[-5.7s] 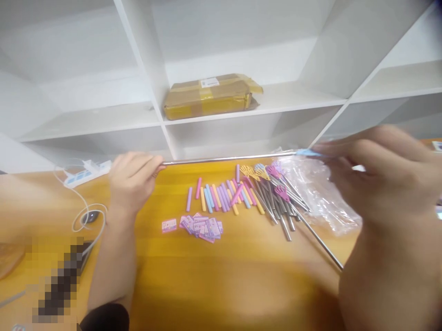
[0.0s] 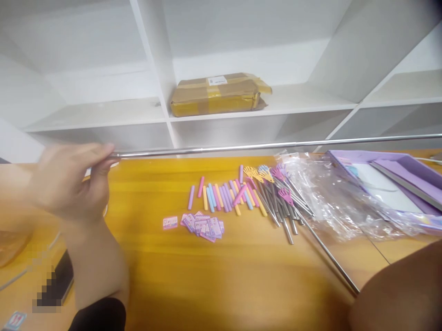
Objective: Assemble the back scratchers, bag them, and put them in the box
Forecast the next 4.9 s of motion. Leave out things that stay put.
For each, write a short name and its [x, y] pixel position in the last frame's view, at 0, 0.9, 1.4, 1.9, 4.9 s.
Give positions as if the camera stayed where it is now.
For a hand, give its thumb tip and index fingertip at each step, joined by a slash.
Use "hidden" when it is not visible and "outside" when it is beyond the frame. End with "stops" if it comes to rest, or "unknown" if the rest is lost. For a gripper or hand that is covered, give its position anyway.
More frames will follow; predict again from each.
blue telescopic back scratcher: [276, 145] [262, 159] [253, 168] [237, 189] [224, 182]

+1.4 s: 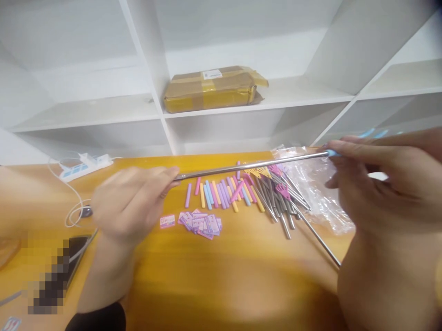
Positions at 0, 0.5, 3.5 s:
blue telescopic back scratcher: [249, 165] [232, 187] [220, 181]
left hand: [167, 179]/[178, 172] [195, 192]/[208, 188] [200, 182]/[209, 179]

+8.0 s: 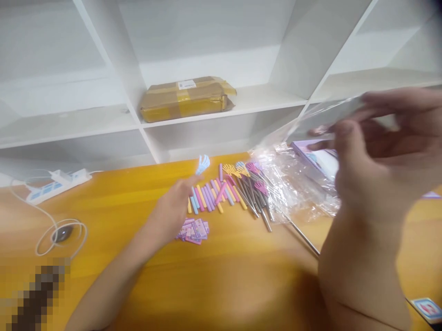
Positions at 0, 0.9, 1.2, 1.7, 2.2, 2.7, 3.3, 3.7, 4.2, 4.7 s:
blue telescopic back scratcher: [191, 187] [178, 193] [200, 200] [256, 190] [235, 206] [235, 201] [239, 198] [235, 199] [229, 203] [220, 205]
clear plastic bag: hidden [164, 195] [182, 202] [145, 198] [131, 201] [149, 192] [155, 193] [161, 195] [165, 200] [175, 196]
left hand: [189, 196]/[201, 185] [192, 193]/[189, 204] [221, 220]/[212, 227] [176, 191]/[174, 203] [164, 197]/[166, 204] [165, 190]/[178, 184] [169, 193]/[180, 184] [172, 196]/[188, 183] [177, 201]/[200, 195] [204, 208]/[211, 201]

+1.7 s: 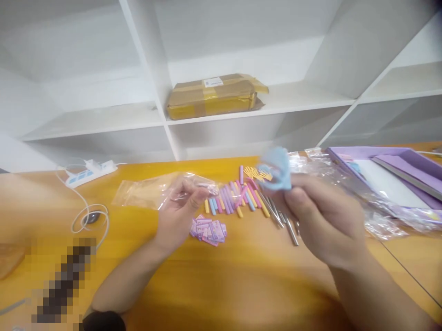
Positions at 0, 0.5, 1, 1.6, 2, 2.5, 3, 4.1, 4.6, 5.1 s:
blue telescopic back scratcher: [300, 195] [270, 210] [269, 205] [275, 202] [270, 203] [262, 207] [249, 207] [212, 188] [205, 184] [203, 177]
clear plastic bag: [173, 191] [164, 193] [179, 186] [186, 187] [193, 190] [195, 195] [201, 193] [186, 183] [193, 176] [194, 168]
left hand: [205, 187]/[200, 199] [196, 192]/[196, 200] [196, 185]/[209, 181] [201, 189]/[212, 180] [204, 192]/[219, 180] [209, 198]/[231, 194] [232, 208]/[239, 201] [225, 196]/[223, 183] [212, 185]/[207, 167] [237, 203]/[232, 187]
right hand: [289, 188]/[272, 191] [256, 214]/[246, 210] [256, 205]/[244, 197] [262, 202]/[247, 199] [256, 203]/[241, 199] [248, 207]/[235, 204] [235, 207]/[229, 179] [242, 201]/[244, 194] [239, 225]/[241, 215] [235, 218]/[231, 204]

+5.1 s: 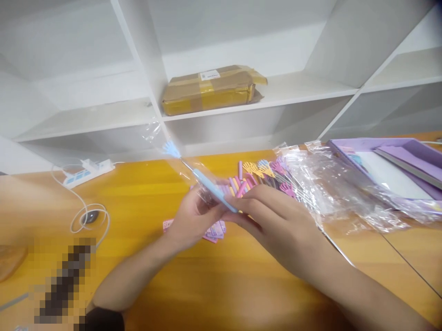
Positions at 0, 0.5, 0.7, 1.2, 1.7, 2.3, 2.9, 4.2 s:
blue telescopic back scratcher: [199, 175] [201, 181] [202, 182] [206, 172] [214, 169] [213, 168] [197, 166] [202, 176]
clear plastic bag: [189, 165] [194, 172] [196, 172] [202, 164] [212, 163] [213, 165] [188, 151] [190, 155]
left hand: [233, 201]/[229, 185] [234, 209]/[230, 184] [235, 210]/[231, 184] [241, 230]/[242, 194] [235, 232]/[236, 225] [217, 197]/[227, 210] [224, 201]/[225, 190] [233, 222]/[230, 203]
right hand: [232, 216]/[228, 202] [234, 229]/[226, 209] [234, 232]/[226, 210] [242, 226]/[228, 223] [239, 217]/[233, 217] [237, 221]/[228, 219] [238, 219]/[226, 212] [234, 212]/[238, 205]

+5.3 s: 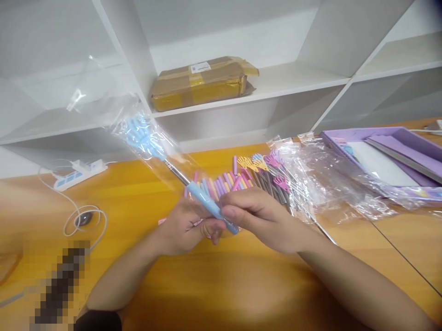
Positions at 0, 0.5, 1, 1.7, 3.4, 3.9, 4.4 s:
blue telescopic back scratcher: [186, 182] [184, 181] [174, 186] [181, 187] [193, 249] stops
clear plastic bag: [162, 158] [162, 158] [143, 163] [157, 155] [194, 240] stops
left hand: [222, 224]/[226, 238] [220, 225]/[241, 237] [220, 216]/[219, 207] [212, 226]/[218, 216] [204, 196]/[203, 191] [200, 198]/[206, 195] [203, 193]/[202, 195]
right hand: [223, 214]/[224, 235] [228, 204]/[236, 225] [225, 209]/[231, 213] [222, 226]/[222, 217] [212, 301]/[222, 288] [215, 223]/[216, 212] [216, 226]/[218, 220]

